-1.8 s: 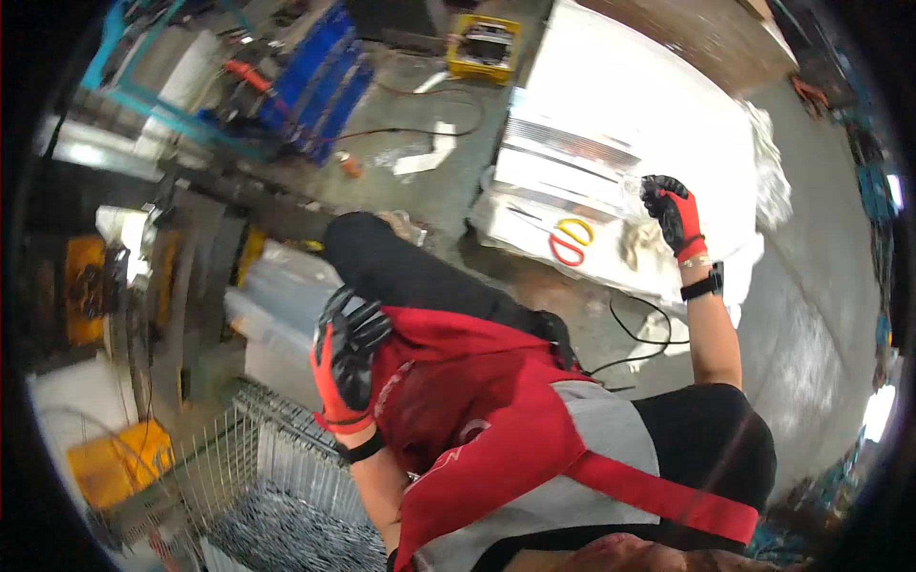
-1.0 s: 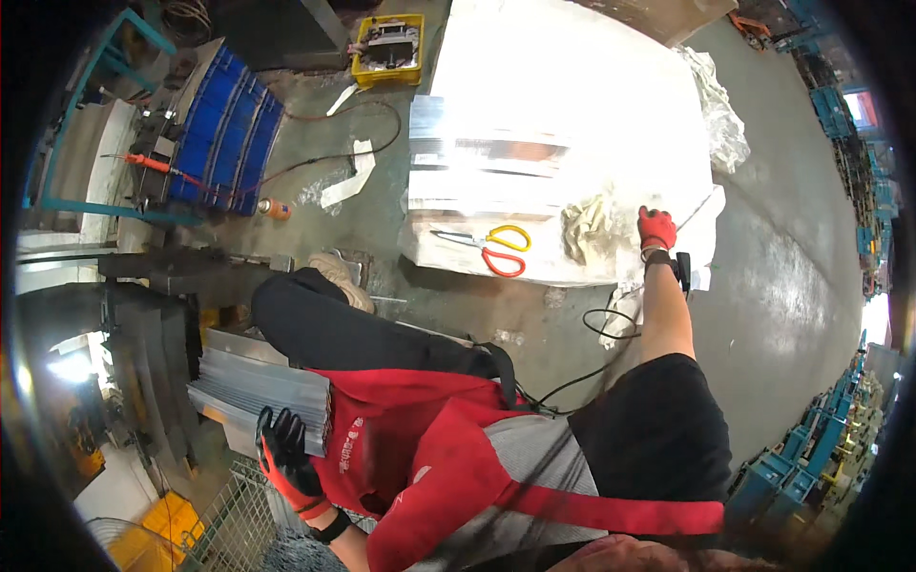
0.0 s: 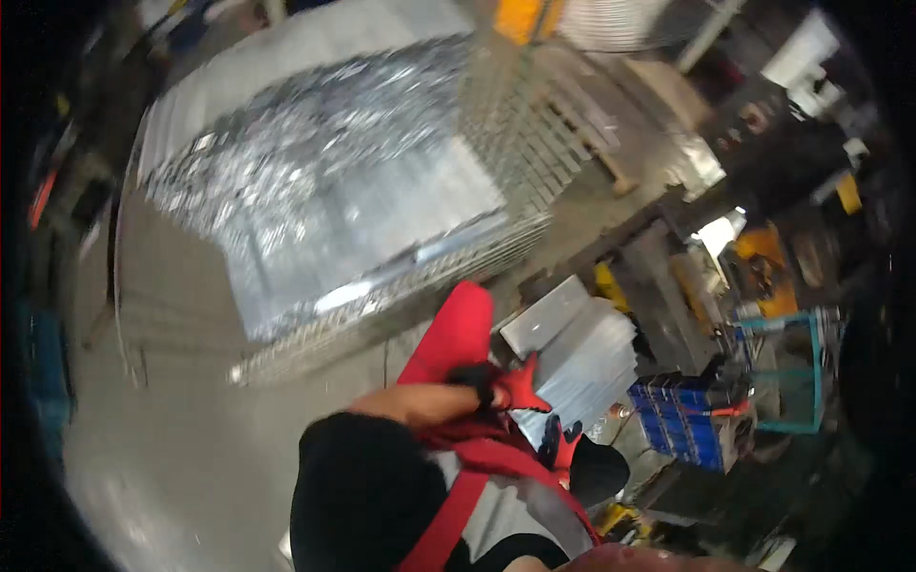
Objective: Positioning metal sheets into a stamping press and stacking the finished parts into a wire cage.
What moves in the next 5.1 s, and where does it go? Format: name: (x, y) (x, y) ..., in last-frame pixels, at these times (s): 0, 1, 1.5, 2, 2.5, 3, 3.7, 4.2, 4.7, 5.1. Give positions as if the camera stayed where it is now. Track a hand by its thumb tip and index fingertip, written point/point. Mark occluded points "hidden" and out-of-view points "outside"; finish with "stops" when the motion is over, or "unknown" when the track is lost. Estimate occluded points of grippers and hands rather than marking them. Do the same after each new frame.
stack of metal strips: (580, 369) (588, 366) (591, 380) (582, 373) (584, 387) (582, 372) (618, 372) (613, 377) stops
flat metal strip: hidden hidden hidden hidden hidden hidden (638, 364) (663, 332) (661, 303) (659, 304)
left hand: (550, 411)/(532, 350) (535, 388)/(551, 349) (551, 392)/(542, 369) (538, 394)/(529, 343) (542, 399)/(547, 359) (530, 365)/(526, 342) (584, 424)/(601, 363) (626, 359)/(630, 377) (633, 328)/(637, 331) (633, 328)/(634, 335)
right hand: (560, 421)/(560, 419) (561, 409)/(567, 395) (563, 428)/(567, 414) (552, 412)/(571, 422) (552, 421)/(572, 432) (547, 402)/(559, 422) (617, 373)/(617, 366) (668, 343)/(664, 329) (671, 309)/(666, 298) (668, 308)/(664, 298)

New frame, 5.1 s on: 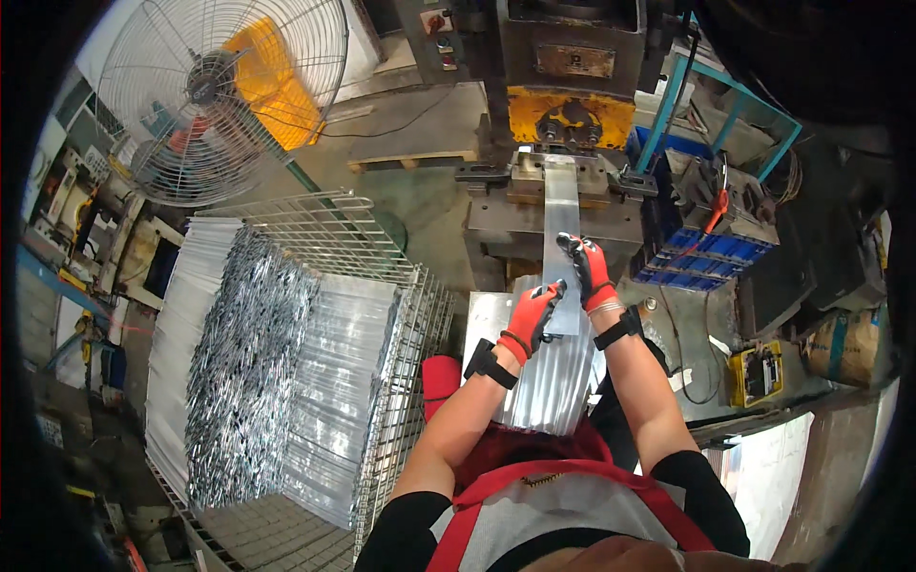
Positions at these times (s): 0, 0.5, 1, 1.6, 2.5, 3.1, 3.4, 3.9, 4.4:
flat metal strip: (561, 243) (561, 241) (546, 319) (560, 242) (563, 252) (485, 319) (483, 337) stops
left hand: (554, 290)/(562, 292) (551, 287)/(557, 293) (516, 336)/(513, 298) (550, 284)/(570, 289) (558, 286)/(567, 298) (475, 367)/(473, 367) (475, 378)/(460, 370) (526, 388)/(505, 371) (509, 393)/(502, 376)
right hand: (570, 239)/(560, 235) (567, 239)/(560, 236) (576, 327)/(575, 309) (569, 229)/(564, 230) (569, 230)/(566, 230) (571, 310)/(558, 304) (581, 336)/(567, 334) (579, 343)/(565, 341) (571, 344)/(556, 341)

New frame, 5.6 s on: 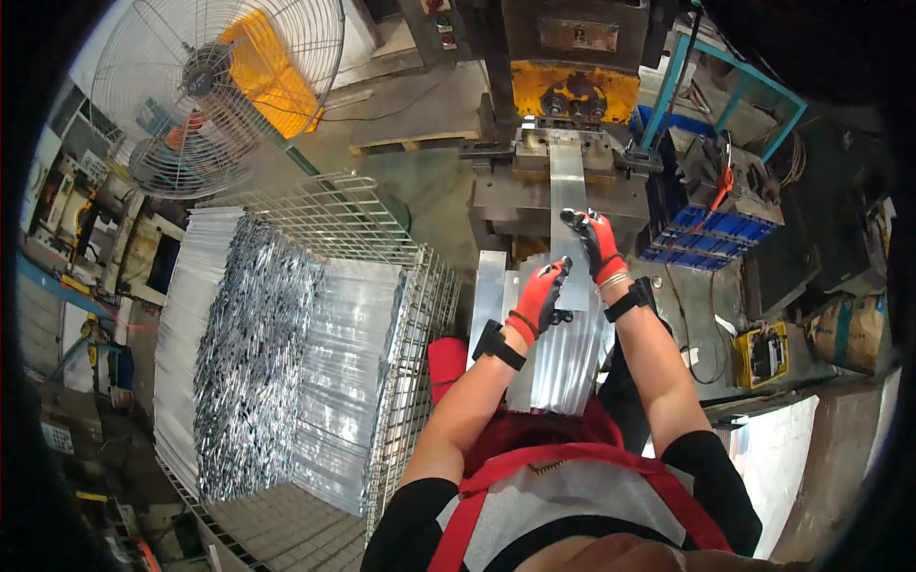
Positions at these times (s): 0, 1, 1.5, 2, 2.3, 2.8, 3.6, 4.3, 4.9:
flat metal strip: (568, 217) (567, 221) (567, 219) (552, 307) (580, 247) (567, 220) (567, 220) (561, 290) (491, 317)
left hand: (561, 263)/(569, 267) (559, 267)/(568, 266) (556, 262)/(567, 262) (521, 324)/(515, 301) (510, 287)/(514, 277) (554, 266)/(582, 282) (561, 269)/(579, 280) (547, 353)/(566, 347) (510, 368)/(473, 338)
right hand: (576, 215)/(568, 213) (576, 214)/(564, 212) (574, 211)/(566, 209) (586, 307)/(575, 279) (587, 242)/(588, 241) (573, 205)/(578, 212) (578, 209)/(574, 209) (590, 291)/(578, 283) (593, 332)/(578, 330)

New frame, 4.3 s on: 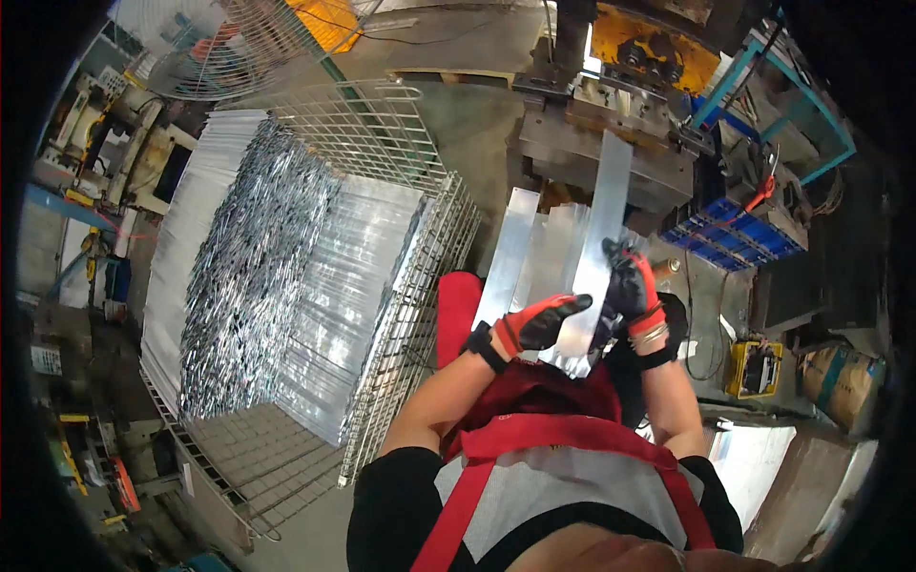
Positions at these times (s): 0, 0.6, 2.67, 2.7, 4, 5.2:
flat metal strip: (600, 243) (515, 258) (525, 248) stops
left hand: (574, 304)/(593, 302) (523, 314)/(491, 275) (602, 221)/(615, 232) (602, 222)/(614, 233) (593, 236)/(601, 236) (594, 239)/(607, 239)
right hand: (626, 252)/(614, 241) (619, 295)/(603, 289) (630, 172)/(631, 179) (630, 172)/(630, 179) (651, 210)/(670, 164) (629, 169)/(631, 176)

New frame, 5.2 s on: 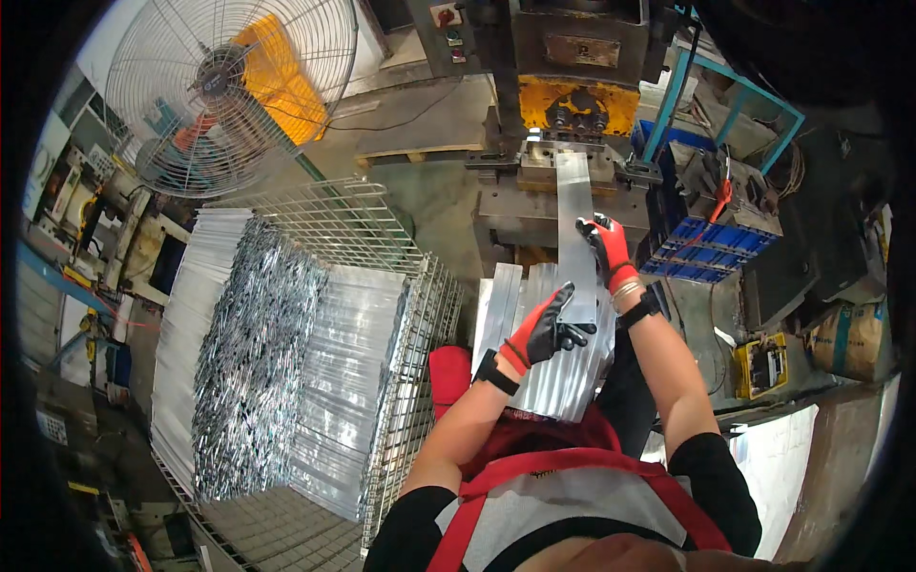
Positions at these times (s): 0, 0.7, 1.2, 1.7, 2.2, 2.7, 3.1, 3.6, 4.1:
flat metal strip: (575, 236) (571, 231) (570, 245) (498, 326) stops
flat metal strip: hidden hidden hidden hidden hidden hidden (574, 303) (575, 240) (572, 233)
left hand: (559, 294)/(574, 291) (565, 278)/(567, 291) (564, 294)/(582, 306) (498, 353)/(493, 354) (539, 370)/(508, 346) (533, 372)/(517, 349) (558, 333)/(560, 331) (567, 284)/(586, 293) (564, 275)/(574, 281)
right hand: (582, 221)/(585, 227) (578, 219)/(577, 220) (588, 217)/(586, 216) (586, 332)/(577, 321) (595, 342)/(586, 337) (588, 340)/(577, 336) (580, 290)/(575, 289) (580, 226)/(575, 227) (578, 218)/(570, 217)

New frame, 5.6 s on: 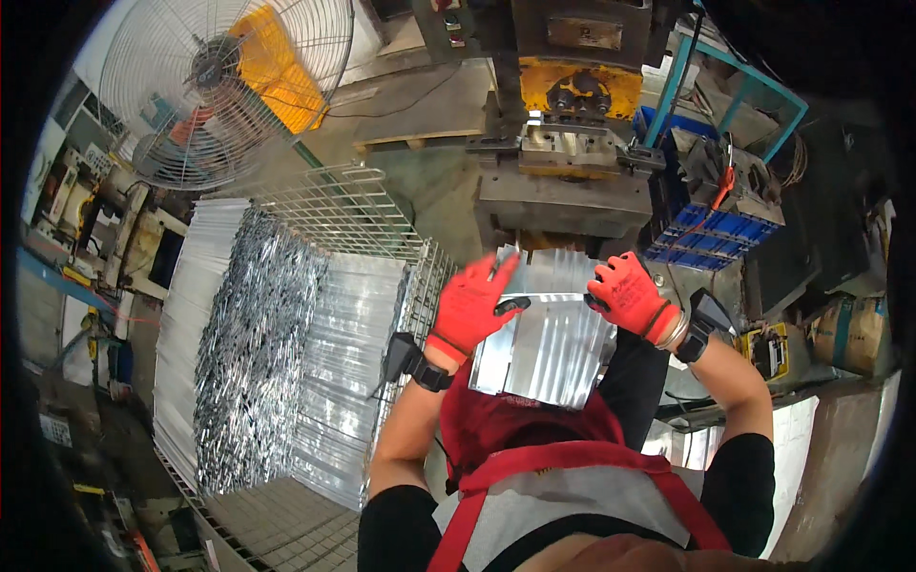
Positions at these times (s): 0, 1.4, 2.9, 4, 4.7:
flat metal strip: (551, 296) (570, 218) (536, 303) (500, 314) (500, 314)
left hand: (521, 300)/(515, 259) (566, 261)/(573, 253) (548, 373)/(514, 351) (545, 361)/(518, 346) (537, 350)/(543, 335)
right hand: (596, 304)/(598, 291) (587, 202)/(580, 201) (582, 310)/(566, 313) (598, 327)/(584, 325) (601, 318)/(583, 300)

